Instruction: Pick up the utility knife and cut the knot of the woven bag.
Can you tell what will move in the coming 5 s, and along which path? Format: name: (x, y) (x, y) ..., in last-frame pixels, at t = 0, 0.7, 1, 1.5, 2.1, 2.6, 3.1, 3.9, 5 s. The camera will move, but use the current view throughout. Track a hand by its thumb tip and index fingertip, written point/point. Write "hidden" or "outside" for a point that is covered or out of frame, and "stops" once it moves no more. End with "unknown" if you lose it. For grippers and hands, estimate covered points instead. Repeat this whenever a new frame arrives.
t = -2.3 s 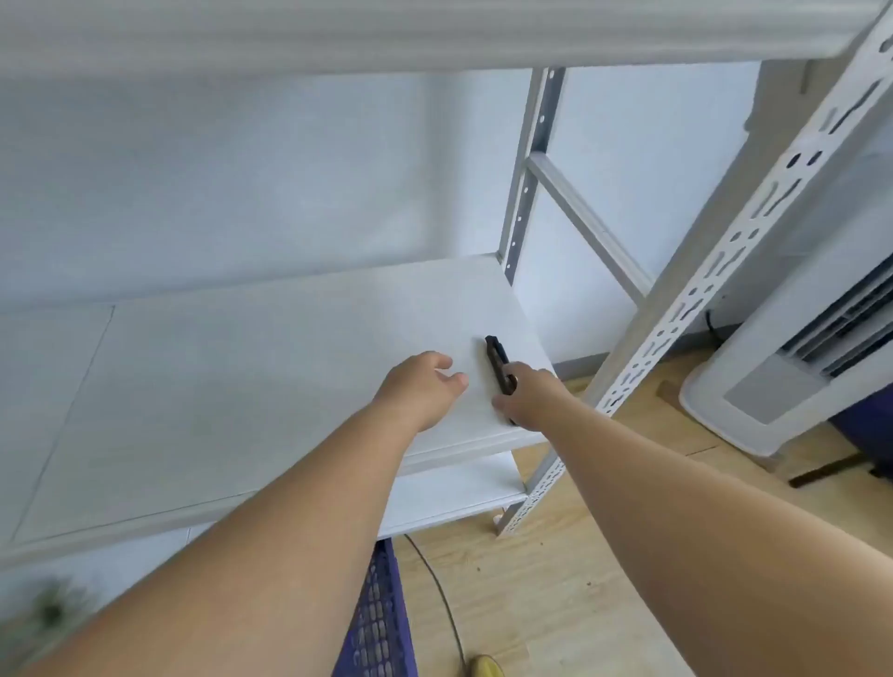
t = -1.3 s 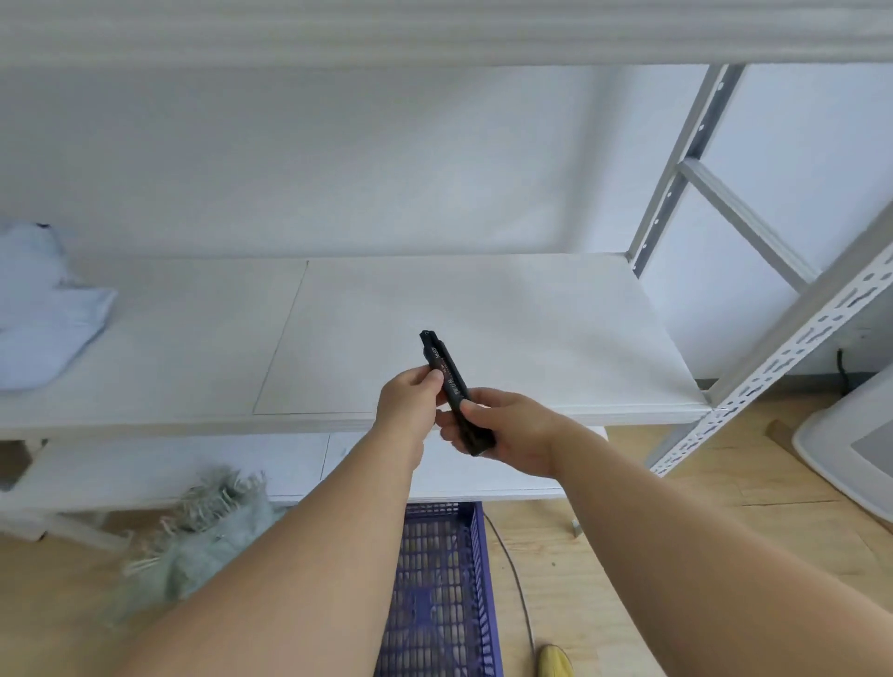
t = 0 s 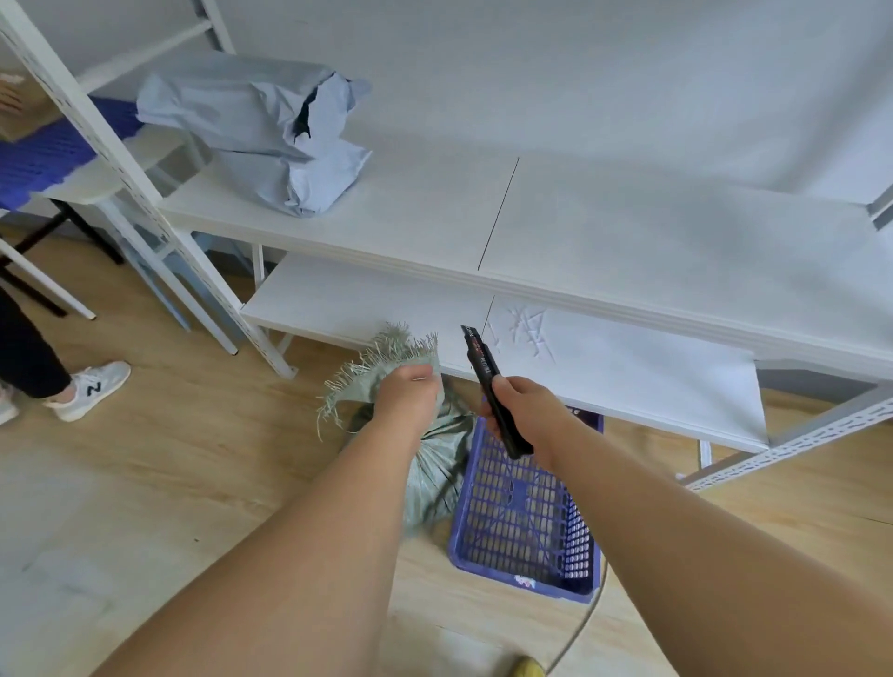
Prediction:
black utility knife: (495, 392) (422, 451) (431, 435) (426, 403) (391, 425) (383, 431) (376, 445) (388, 463) (390, 468)
green woven bag: (412, 447) (412, 447) (398, 440) (413, 425) (406, 467) (389, 469) (390, 471) (389, 480) (394, 483)
left hand: (433, 380)/(434, 366) (379, 441)/(385, 431) (399, 443)/(401, 420) (414, 440)/(398, 402) (387, 461)/(377, 444) (353, 450)/(349, 435) (369, 471)/(356, 441) (350, 466)/(364, 457) (365, 474)/(367, 468)
right hand: (497, 380)/(482, 395) (424, 437)/(414, 450) (419, 443)/(426, 444) (417, 411)/(428, 395) (377, 423)/(379, 418) (375, 437)/(380, 435) (365, 455)/(370, 452) (373, 465)/(375, 461) (378, 472)/(378, 468)

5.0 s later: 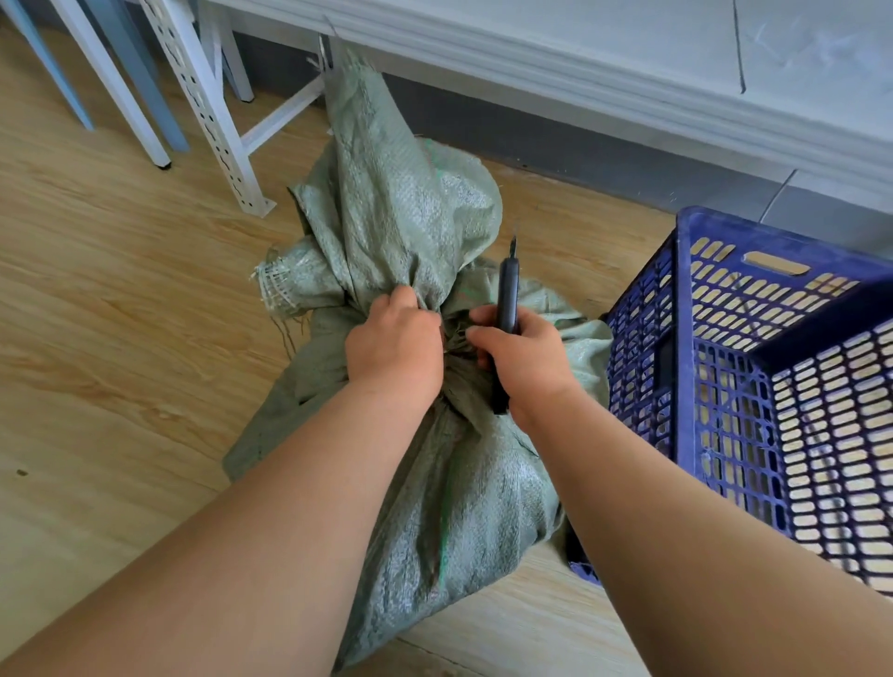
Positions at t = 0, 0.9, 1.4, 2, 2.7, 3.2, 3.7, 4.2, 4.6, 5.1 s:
black utility knife: (507, 325) (502, 291) (499, 284) (490, 286) (471, 292) (479, 296) (489, 341) (484, 359) (482, 357) (478, 348)
green woven bag: (440, 405) (447, 388) (440, 388) (438, 393) (442, 394) (439, 399) (432, 394) (429, 397) (430, 392) (431, 387)
white zip tie: hidden (455, 297) (447, 300) (442, 294) (439, 305) (441, 318) (434, 300) stops
left hand: (432, 339)/(436, 329) (457, 298)/(454, 297) (451, 296)/(451, 296) (448, 288)/(448, 289) (439, 299)/(440, 301) (444, 320)/(449, 313) (447, 302)/(451, 297) stops
right hand: (471, 334)/(474, 320) (473, 315)/(461, 287) (470, 306)/(464, 295) (456, 301)/(460, 292) (444, 313)/(448, 303) (459, 322)/(460, 312) (480, 330)/(488, 355) (473, 352)/(484, 360) (471, 354)/(482, 361) (472, 345)/(481, 361)

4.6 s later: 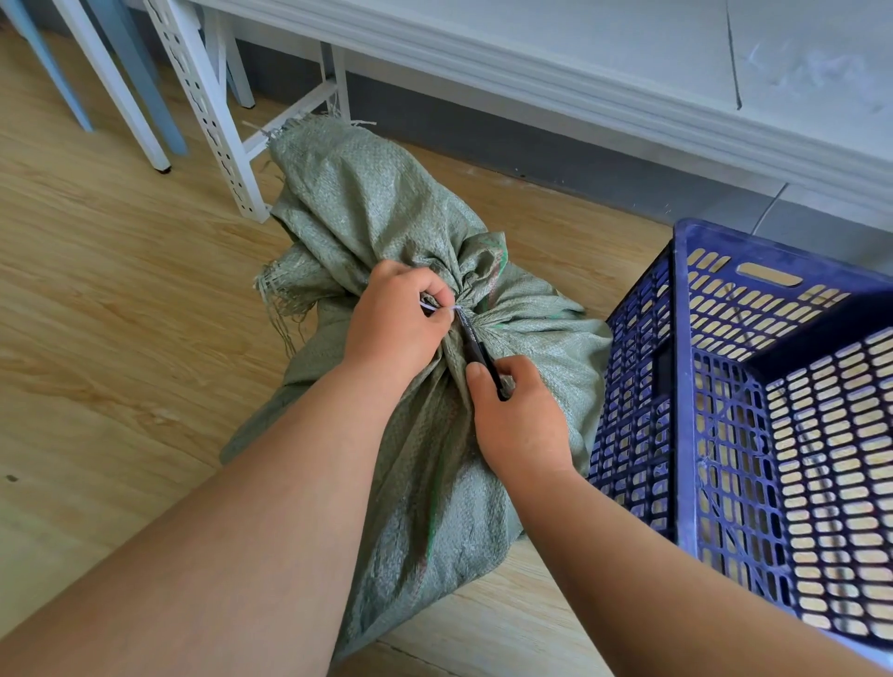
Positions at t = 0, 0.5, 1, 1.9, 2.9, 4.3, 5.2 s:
black utility knife: (486, 363) (482, 354) (482, 343) (482, 353) (510, 341) (483, 273) (485, 284)
left hand: (449, 307)/(451, 304) (452, 306)/(451, 301) (452, 302)/(457, 281) (442, 305)/(468, 298) (442, 308)/(456, 286) (436, 319)/(434, 314) (432, 344)/(434, 331)
right hand: (474, 360)/(485, 367) (476, 351)/(484, 367) (487, 338)/(495, 384) (484, 346)/(492, 384) (496, 330)/(505, 358) (467, 311)/(448, 291) (470, 319)/(449, 299)

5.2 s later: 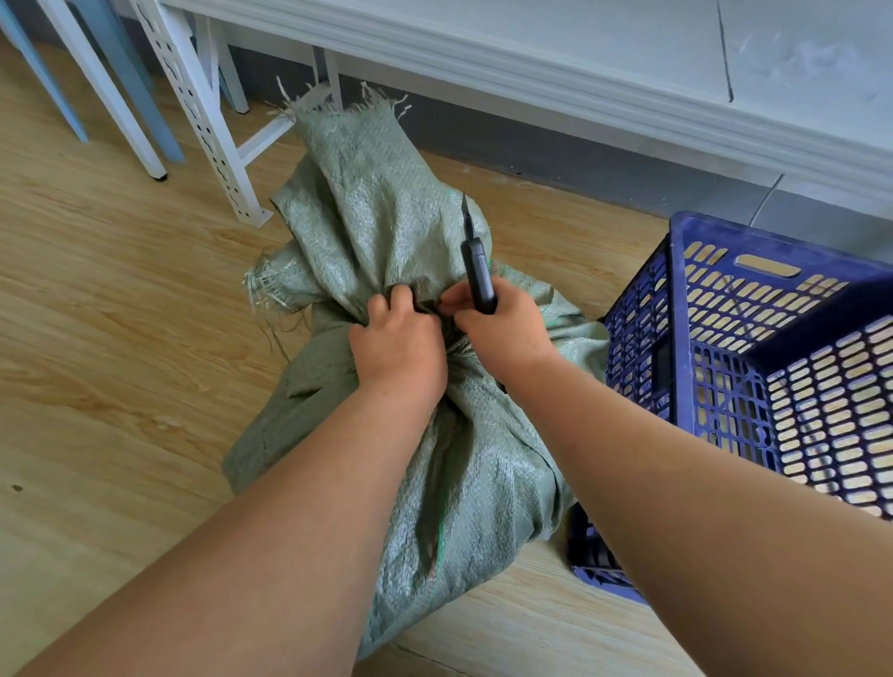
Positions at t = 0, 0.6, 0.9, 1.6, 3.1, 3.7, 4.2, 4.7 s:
black utility knife: (481, 283) (481, 295) (486, 305) (507, 273) (522, 282) (514, 279) (541, 273) (500, 339)
green woven bag: (446, 405) (441, 411) (432, 422) (440, 404) (448, 423) (443, 418) stops
left hand: (431, 345)/(432, 331) (430, 342)/(437, 337) (465, 357)/(458, 353) (463, 302)/(464, 297) (474, 330)/(462, 286) (464, 321)/(461, 291) (462, 315)/(461, 287) (460, 310)/(459, 282)
right hand: (468, 319)/(446, 299) (462, 326)/(445, 305) (464, 339)/(443, 308) (471, 298)/(470, 290) (478, 302)/(486, 295) (474, 300)/(480, 293) (505, 282)/(504, 270) (503, 336)/(502, 354)

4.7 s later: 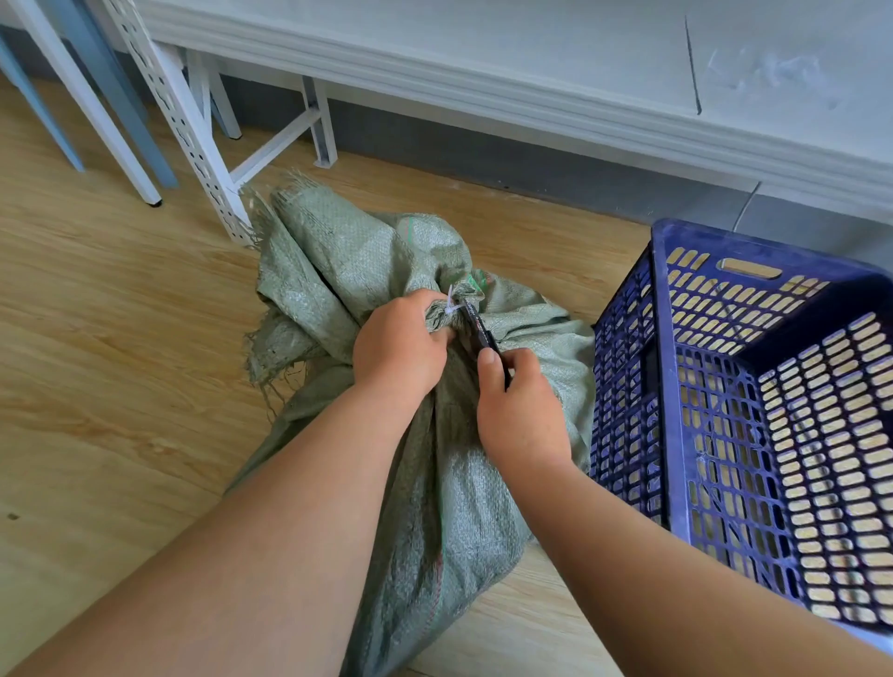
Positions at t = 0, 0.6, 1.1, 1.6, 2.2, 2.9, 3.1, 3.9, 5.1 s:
black utility knife: (487, 349) (485, 354) (483, 353) (481, 350) (497, 392) (486, 388) (491, 378) (519, 385) (532, 337)
left hand: (447, 322)/(446, 295) (444, 319)/(440, 292) (443, 318)/(439, 291) (441, 316)/(442, 285) (447, 322)/(440, 293) (449, 316)/(443, 295) (446, 310)/(451, 272) (449, 315)/(443, 286) (443, 313)/(434, 293)
right hand: (489, 346)/(489, 364) (484, 354)/(486, 348) (484, 350)/(483, 349) (488, 326)/(486, 355) (491, 340)/(469, 375) (486, 336)/(454, 359) (485, 318)/(451, 353) (479, 315)/(463, 366) (490, 280)/(490, 307)

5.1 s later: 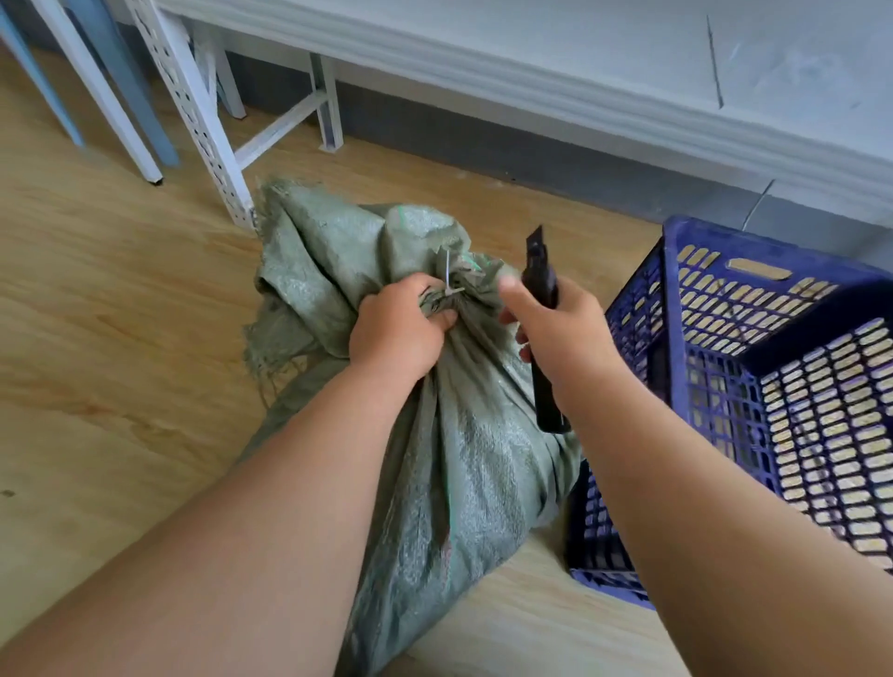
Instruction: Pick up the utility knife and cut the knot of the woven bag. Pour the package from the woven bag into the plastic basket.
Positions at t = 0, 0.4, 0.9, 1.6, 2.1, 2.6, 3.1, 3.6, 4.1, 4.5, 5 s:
black utility knife: (544, 329) (529, 292) (673, 198) outside outside (695, 209) (493, 268) (722, 309) outside (837, 380) outside
green woven bag: (440, 419) (444, 414) (458, 387) (458, 387) (458, 387) (458, 387) (447, 407) (519, 325) (510, 351) (476, 402) (479, 382)
white zip tie: (449, 285) (471, 282) (642, 143) outside hidden hidden hidden hidden hidden hidden hidden
left hand: (453, 303)/(443, 282) (466, 299)/(461, 247) (573, 177)/(578, 194) outside (790, 42)/(790, 32) (382, 136)/(338, 88) (382, 160)/(404, 201) (578, 201)/(452, 167) (817, 344)/(875, 296) (795, 328)/(794, 320) (739, 412)/(788, 400)
right hand: (504, 270)/(502, 298) (480, 264)/(488, 266) (623, 157)/(642, 152) outside (890, 48)/outside (643, 162)/(633, 190) (415, 263)/(492, 234) (750, 245)/(759, 256) outside (806, 333)/(791, 319) (888, 252)/(873, 223)

